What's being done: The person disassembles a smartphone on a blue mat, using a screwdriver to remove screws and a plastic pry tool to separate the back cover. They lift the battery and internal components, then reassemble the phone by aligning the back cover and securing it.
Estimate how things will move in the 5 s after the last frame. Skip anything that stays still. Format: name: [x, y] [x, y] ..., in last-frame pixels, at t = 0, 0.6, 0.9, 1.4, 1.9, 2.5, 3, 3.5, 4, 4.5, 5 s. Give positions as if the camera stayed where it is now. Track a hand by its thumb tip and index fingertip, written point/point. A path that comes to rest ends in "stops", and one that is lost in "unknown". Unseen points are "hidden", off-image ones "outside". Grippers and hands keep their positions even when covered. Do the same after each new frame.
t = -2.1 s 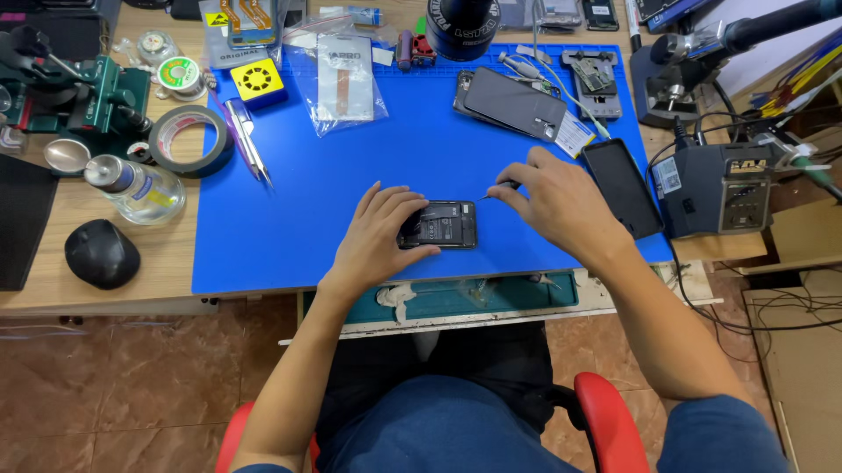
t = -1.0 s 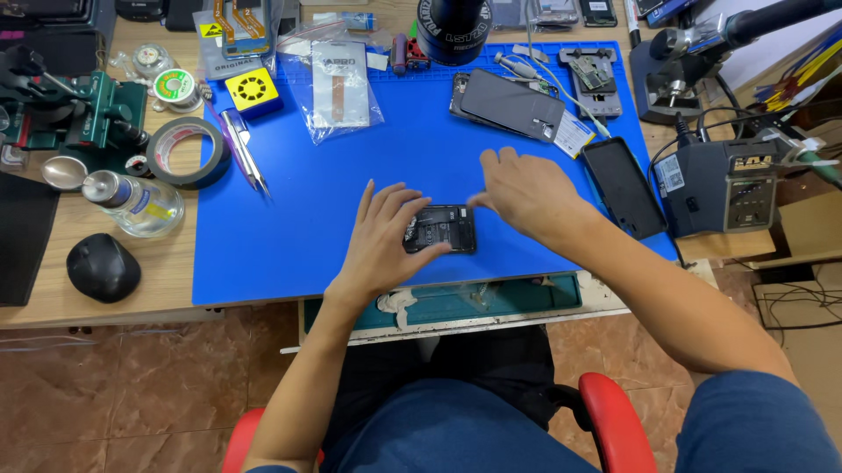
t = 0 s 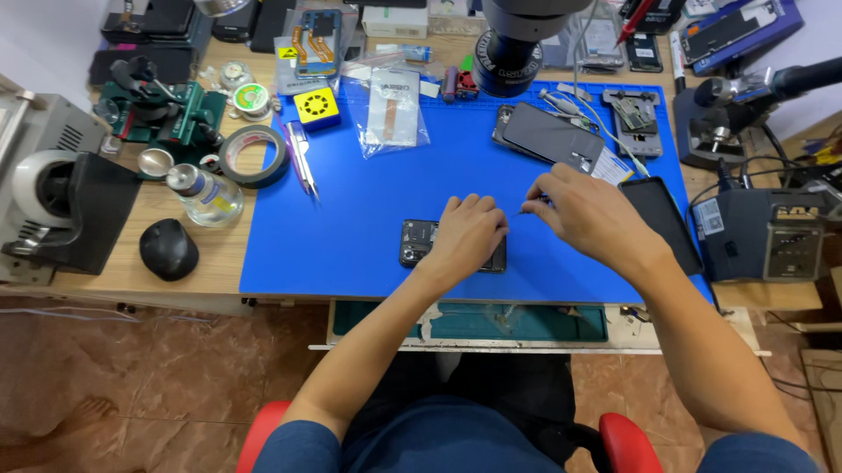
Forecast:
small precision screwdriver: [541, 202] [546, 224] [531, 230] [529, 232] [516, 227] [526, 228] [514, 230] [509, 231] [509, 230] [513, 231] [567, 220]
left hand: [504, 231]/[497, 226] [500, 230]/[500, 228] [501, 234]/[496, 233] [501, 231]/[500, 228] [498, 231]/[496, 226] [479, 201]/[481, 201] [499, 253]/[495, 239] [500, 244]/[494, 239] stops
right hand: [528, 207]/[538, 201] [538, 232]/[543, 222] [522, 236]/[526, 230] [521, 236]/[526, 231] [510, 223]/[537, 233] [513, 225]/[531, 227] [511, 240]/[521, 220] [506, 248]/[513, 207] [511, 227]/[512, 199] [516, 235]/[505, 208] [558, 223]/[560, 213]

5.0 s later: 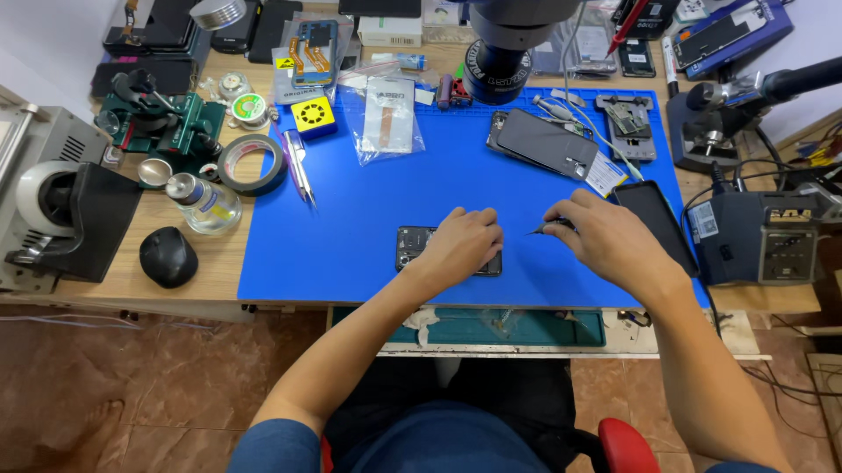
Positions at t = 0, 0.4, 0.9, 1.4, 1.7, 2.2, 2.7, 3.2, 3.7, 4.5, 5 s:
small precision screwdriver: [560, 225] [550, 233] [547, 238] [544, 242] [544, 242] [530, 234] [489, 226] [477, 234] [482, 228] [518, 225] [526, 246]
left hand: [500, 247]/[492, 244] [491, 243]/[491, 242] [484, 246]/[484, 240] [479, 254]/[479, 240] [496, 243]/[487, 234] [482, 198]/[483, 199] [486, 214]/[492, 211] [489, 247]/[479, 238] [494, 244]/[486, 234] [489, 246]/[486, 243] [489, 236]/[493, 235]
right hand: [551, 228]/[553, 218] [545, 240]/[550, 228] [546, 246]/[560, 233] [540, 241]/[558, 238] [536, 241]/[557, 240] [520, 236]/[529, 233] [500, 240]/[502, 236] [494, 250]/[502, 221] [499, 230]/[498, 210] [511, 229]/[523, 225] [514, 251]/[523, 246]

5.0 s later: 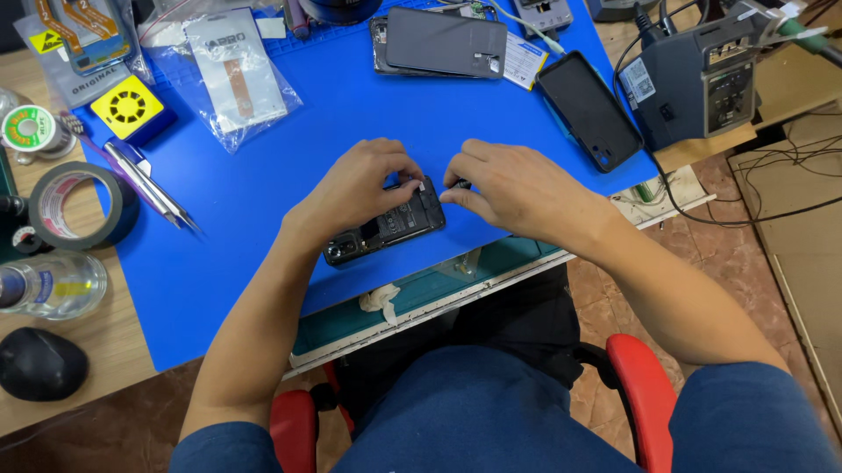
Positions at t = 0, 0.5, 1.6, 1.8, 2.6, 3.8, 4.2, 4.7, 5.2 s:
small precision screwdriver: [459, 185] [436, 186] [407, 190] [408, 194] [452, 198] [434, 214] [430, 215] [440, 208] [430, 221]
left hand: [416, 183]/[419, 180] [414, 190]/[415, 184] [392, 184]/[397, 182] [378, 199]/[382, 194] [427, 232]/[419, 199] [426, 227]/[424, 219] stops
right hand: [448, 197]/[456, 185] [440, 187]/[464, 183] [438, 206]/[426, 187] [441, 205]/[419, 186] [451, 207]/[449, 188] [455, 219]/[444, 211] [430, 223]/[445, 205] [436, 212]/[451, 198] [426, 224]/[427, 189]

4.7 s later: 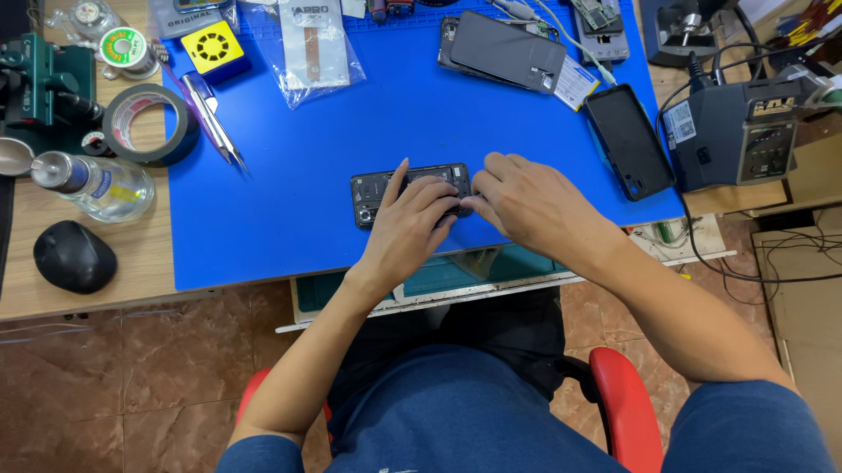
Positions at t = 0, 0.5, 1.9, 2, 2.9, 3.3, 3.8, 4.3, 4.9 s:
small precision screwdriver: [472, 197] [460, 209] [500, 191] [499, 191] [473, 194] [477, 194] [530, 171] [535, 142] [525, 139]
left hand: [454, 213]/[456, 202] [455, 214]/[454, 203] [464, 187]/[454, 190] [452, 157]/[442, 162] [456, 208]/[461, 202] [462, 212]/[464, 203] [476, 202]/[465, 205] [453, 140]/[449, 142] [412, 224]/[408, 165]
right hand: [468, 199]/[485, 190] [456, 210]/[464, 179] [491, 197]/[496, 186] [491, 200]/[496, 188] [476, 199]/[488, 182] [476, 191]/[481, 164] [516, 175]/[521, 169] [530, 135]/[529, 131] [529, 147]/[533, 140]

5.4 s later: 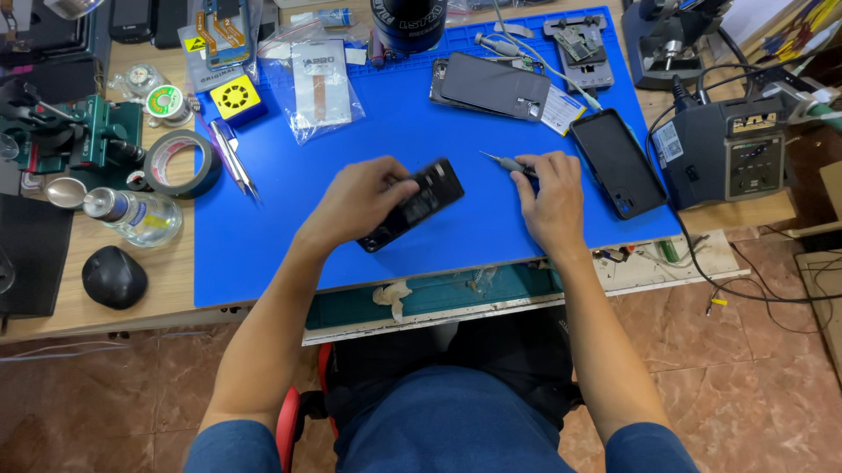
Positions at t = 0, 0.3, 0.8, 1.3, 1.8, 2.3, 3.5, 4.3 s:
opened black smartphone: [408, 205] [361, 195] [408, 232] [420, 230] stops
small precision screwdriver: [512, 166] [513, 163] [497, 181] [489, 198] [471, 195] [434, 209] [447, 193] [486, 188]
left hand: [415, 188]/[408, 183] [341, 203]/[317, 164] [401, 247]/[367, 198] [411, 256]/[386, 206] [431, 249]/[429, 239] [428, 222]/[424, 218] [436, 209]/[429, 210] [435, 201]/[435, 197]
right hand: [517, 171]/[519, 166] [517, 168]/[519, 165] [505, 182]/[501, 177] [470, 200]/[476, 193] [458, 196]/[464, 190] [434, 201]/[454, 177] [445, 200]/[448, 181] [473, 190]/[480, 188]

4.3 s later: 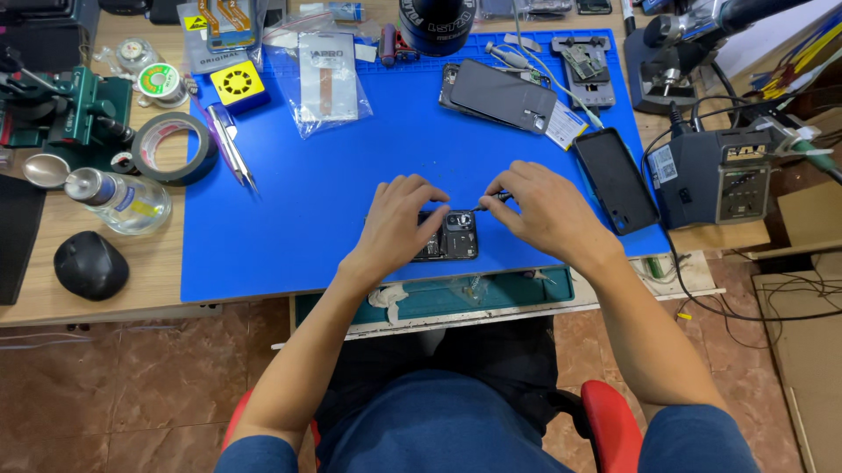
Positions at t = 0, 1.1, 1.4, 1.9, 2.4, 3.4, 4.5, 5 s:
small precision screwdriver: [499, 197] [467, 212] [470, 209] [470, 208] [512, 184] [473, 215] [490, 216] [497, 215]
left hand: [444, 207]/[443, 202] [464, 217]/[459, 211] [473, 219]/[468, 211] [471, 209]/[464, 210] [472, 195]/[471, 199] [450, 216]/[455, 216] [474, 233]/[468, 229] [449, 172]/[435, 168]
right hand: [486, 198]/[491, 197] [468, 211]/[472, 170] [477, 202]/[476, 179] [478, 199]/[480, 182] [506, 186]/[507, 179] [487, 218]/[490, 211] [490, 217]/[501, 207] [486, 216]/[493, 211]

